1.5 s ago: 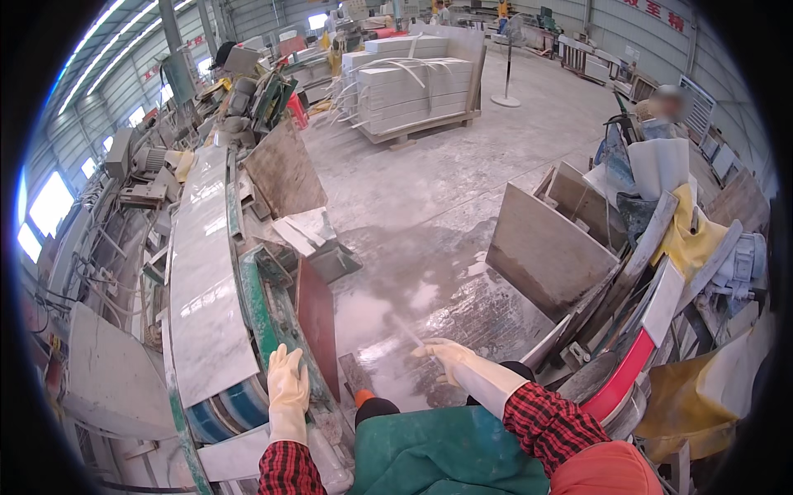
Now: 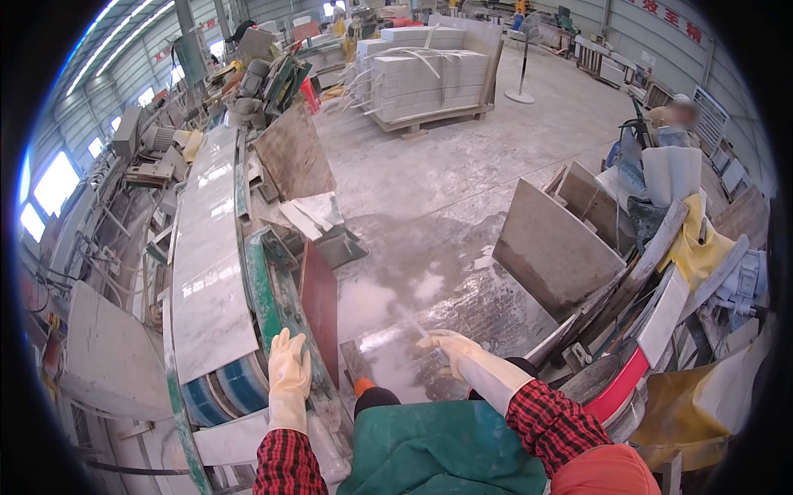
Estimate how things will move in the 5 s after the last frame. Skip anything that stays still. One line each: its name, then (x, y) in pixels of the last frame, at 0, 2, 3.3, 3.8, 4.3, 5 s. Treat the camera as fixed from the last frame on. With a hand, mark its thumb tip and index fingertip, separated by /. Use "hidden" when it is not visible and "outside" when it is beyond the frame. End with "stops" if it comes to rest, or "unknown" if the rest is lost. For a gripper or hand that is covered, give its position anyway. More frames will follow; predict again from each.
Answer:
white marble tile: (416, 330) (276, 325) (225, 368) (224, 372) (226, 368) (225, 363)
left hand: (304, 354)/(302, 337) (262, 338)/(262, 323) (222, 368)/(237, 368) (221, 369)/(232, 379) (221, 377)/(238, 382) (218, 373)/(226, 375)
right hand: (421, 347)/(419, 335) (438, 330)/(440, 297) (449, 326)/(448, 308) (440, 331)/(438, 318) (583, 306)/(597, 285) (628, 340)/(648, 335)

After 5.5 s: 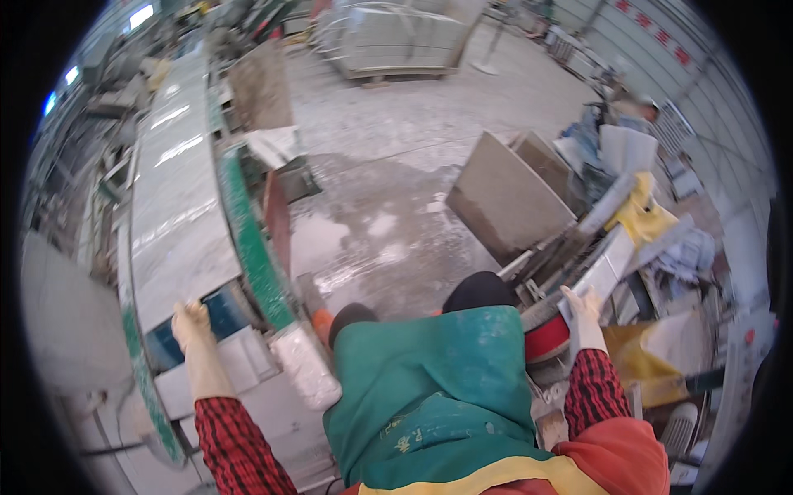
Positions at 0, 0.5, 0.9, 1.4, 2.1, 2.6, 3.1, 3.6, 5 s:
white marble tile: (186, 292) (192, 284) (186, 275) stops
white marble tile: (600, 277) (602, 290) (557, 230) (440, 216) (431, 184) (184, 226) (199, 320) (197, 317) (197, 303)
left hand: (178, 301)/(190, 300) (183, 300)/(193, 299) (198, 319)/(208, 315) (257, 271)/(262, 262) (398, 196)/(399, 196) (167, 239)/(176, 232) (187, 337)/(194, 328) (186, 325)/(192, 318) (194, 312)/(194, 268)
right hand: (567, 292)/(594, 287) (577, 302)/(595, 294) (560, 254)/(561, 230) (439, 217)/(436, 213) (430, 236)/(430, 201) (439, 208)/(441, 196) (436, 221)/(439, 212) (436, 223)/(438, 215) (427, 227)/(428, 217)

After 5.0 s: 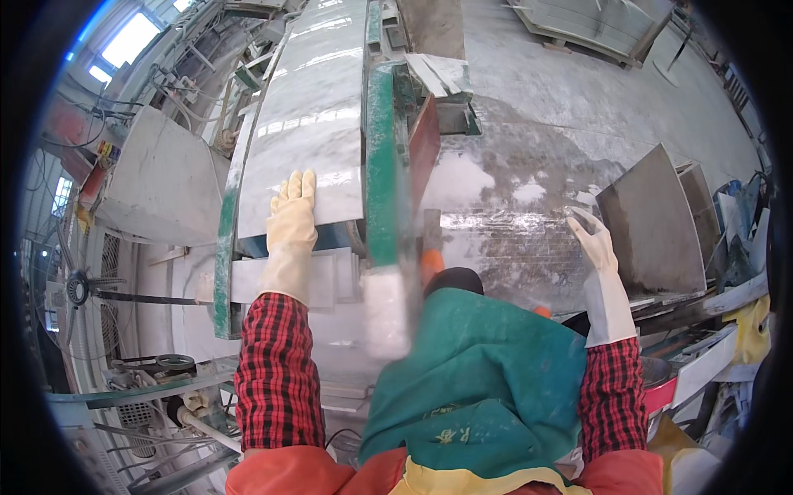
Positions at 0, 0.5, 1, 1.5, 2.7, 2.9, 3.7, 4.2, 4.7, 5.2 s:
white marble tile: (301, 208) (302, 209) (304, 204) (304, 200) (301, 197) (312, 192) (298, 195) (297, 193) stops
white marble tile: (706, 365) (706, 365) (706, 365) (709, 362) (708, 323) (686, 261) (543, 194) (541, 214) (534, 217) (528, 211)
left hand: (295, 215)/(309, 173) (303, 206)/(310, 174) (305, 201)/(313, 169) (301, 206)/(312, 166) (307, 192)/(311, 167) (334, 171)/(315, 154) (325, 168)/(301, 151) (324, 166)/(299, 147) stops
right hand: (570, 220)/(575, 209) (569, 223)/(574, 211) (651, 256)/(654, 245) (684, 358)/(696, 366) (696, 353)/(703, 339) (685, 297)/(689, 266) (550, 211)/(553, 194) (549, 213)/(548, 210) (542, 215)/(542, 212) (540, 215)/(539, 207)

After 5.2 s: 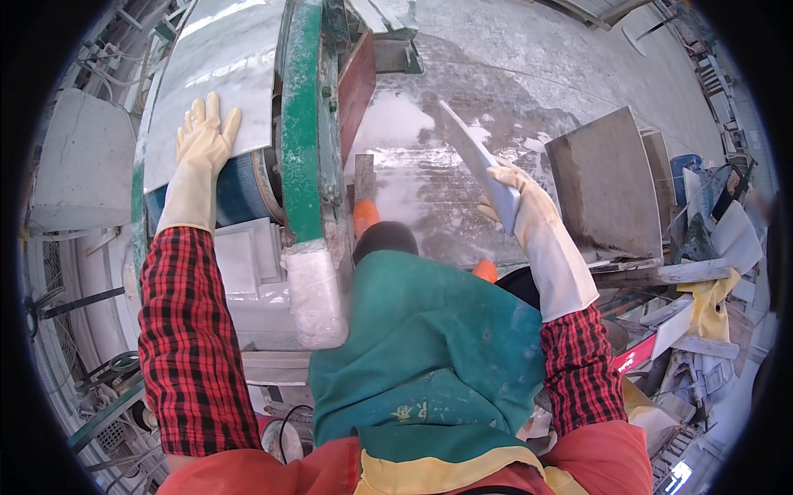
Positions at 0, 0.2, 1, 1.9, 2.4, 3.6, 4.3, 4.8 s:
white marble tile: (481, 167) (479, 169) (477, 171) (495, 132) (191, 143) (205, 182) (211, 170) (213, 164)
white marble tile: (673, 328) (673, 328) (673, 328) (673, 328) (673, 328) (673, 328) (667, 350) (636, 363)
left hand: (235, 115)/(210, 95) (234, 114)/(209, 95) (235, 108)/(210, 88) (486, 126)/(485, 119) (169, 159)/(178, 147) (196, 180)/(204, 171) (198, 194)/(195, 159) (206, 165)/(213, 124)
right hand: (496, 173)/(492, 161) (493, 174)/(491, 163) (491, 178)/(490, 166) (507, 213)/(522, 165) (611, 201)/(616, 186) (642, 322)/(653, 327) (637, 323)/(651, 329) (635, 325)/(649, 327)

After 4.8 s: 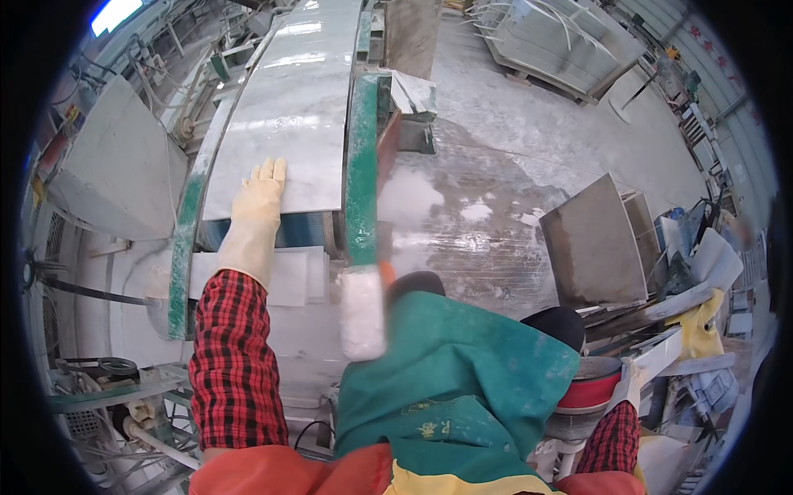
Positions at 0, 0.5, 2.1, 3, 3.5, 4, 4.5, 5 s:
white marble tile: (271, 197) (264, 196) hidden (263, 188) (262, 186) (259, 182) (263, 179) (274, 169)
white marble tile: (632, 384) (626, 252) (506, 229) (506, 228) (508, 230) (508, 230) (514, 227) (537, 225)
right hand: (627, 360)/(640, 361) (627, 286)/(631, 265) (501, 247)/(496, 236) (501, 249)/(494, 237) (502, 251)/(495, 240) (501, 252)/(495, 240) (501, 248)/(496, 238) (514, 241)/(513, 231)

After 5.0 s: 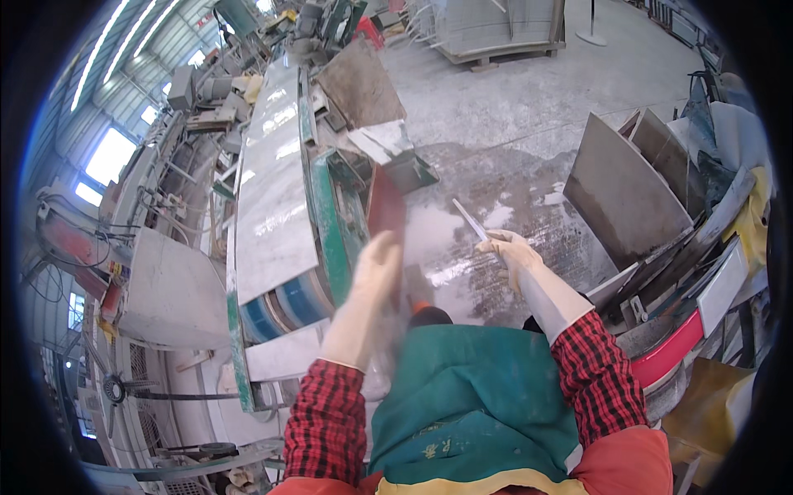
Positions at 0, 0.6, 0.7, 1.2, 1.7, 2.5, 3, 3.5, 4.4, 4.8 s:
white marble tile: (476, 229) (439, 208) (421, 207) (270, 306) (281, 299) (287, 299) (284, 299) (282, 293) stops
white marble tile: (722, 285) (722, 285) (722, 285) (722, 285) (722, 285) (722, 285) (712, 299) (713, 301) (699, 345) (671, 235)
left hand: (395, 252)/(385, 235) (432, 215)/(433, 209) (406, 208)/(406, 204) (262, 317)/(268, 313) (277, 307)/(279, 304) (280, 299)/(286, 296) (280, 301)/(289, 301) (275, 318)/(262, 297) (276, 290)/(274, 264) (271, 296)/(270, 264)
right hand: (477, 249)/(485, 236) (473, 267)/(470, 228) (478, 258)/(479, 218) (582, 222)/(588, 202) (686, 301)/(706, 286) (682, 313)/(702, 297) (683, 305)/(698, 299) (684, 312)/(699, 306) (682, 318)/(701, 310) (672, 277)/(680, 255)

